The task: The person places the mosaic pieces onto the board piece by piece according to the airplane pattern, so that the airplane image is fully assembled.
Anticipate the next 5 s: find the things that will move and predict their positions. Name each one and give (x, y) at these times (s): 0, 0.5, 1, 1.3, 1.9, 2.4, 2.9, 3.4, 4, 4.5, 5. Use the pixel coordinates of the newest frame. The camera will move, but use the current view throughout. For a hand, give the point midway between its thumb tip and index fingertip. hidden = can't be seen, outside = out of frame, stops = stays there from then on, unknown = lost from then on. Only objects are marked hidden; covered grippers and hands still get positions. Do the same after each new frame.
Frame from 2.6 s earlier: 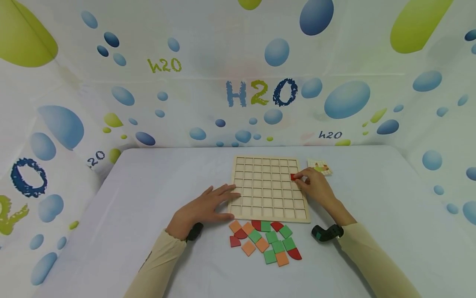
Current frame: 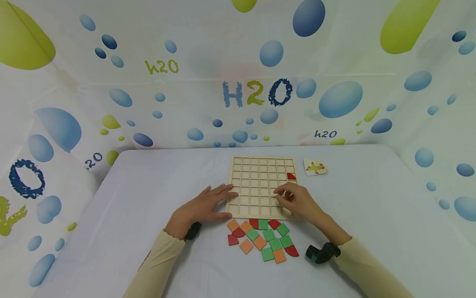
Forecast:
orange square tile: (245, 227) (245, 227) (245, 227) (245, 227) (246, 227) (247, 227) (247, 227) (249, 227) (251, 225) (257, 219) (263, 212)
right hand: (270, 196) (261, 205) (248, 217) (242, 224) (240, 226) (242, 226) (243, 226) (245, 226) (248, 223) (254, 218) (260, 210)

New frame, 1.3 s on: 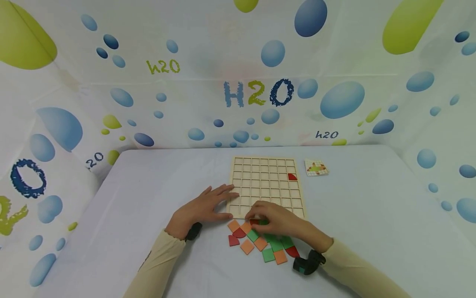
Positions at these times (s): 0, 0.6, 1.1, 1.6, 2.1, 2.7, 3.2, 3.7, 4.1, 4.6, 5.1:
orange square tile: (247, 228) (246, 228) (247, 227) (248, 228) (250, 227) (252, 225) (258, 219) (264, 213) (271, 203) (277, 195) (285, 190)
right hand: (243, 224) (241, 227) (243, 226) (244, 226) (246, 227) (249, 223) (255, 218) (261, 211) (268, 202) (274, 195) (281, 189)

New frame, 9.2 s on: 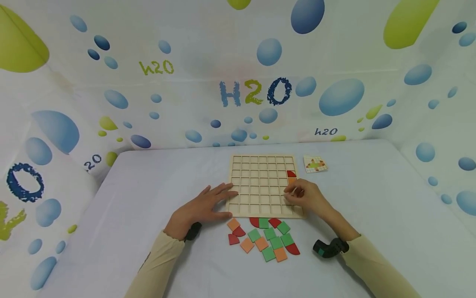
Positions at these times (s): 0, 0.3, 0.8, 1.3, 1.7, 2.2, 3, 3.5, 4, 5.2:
red quarter-circle tile: (274, 223) (274, 223) (274, 223) (274, 223) (274, 230) (274, 230) (274, 227) (274, 219) (275, 214) (289, 199)
right hand: (280, 196) (275, 203) (269, 219) (267, 231) (267, 233) (266, 233) (266, 227) (265, 217) (268, 211) (284, 196)

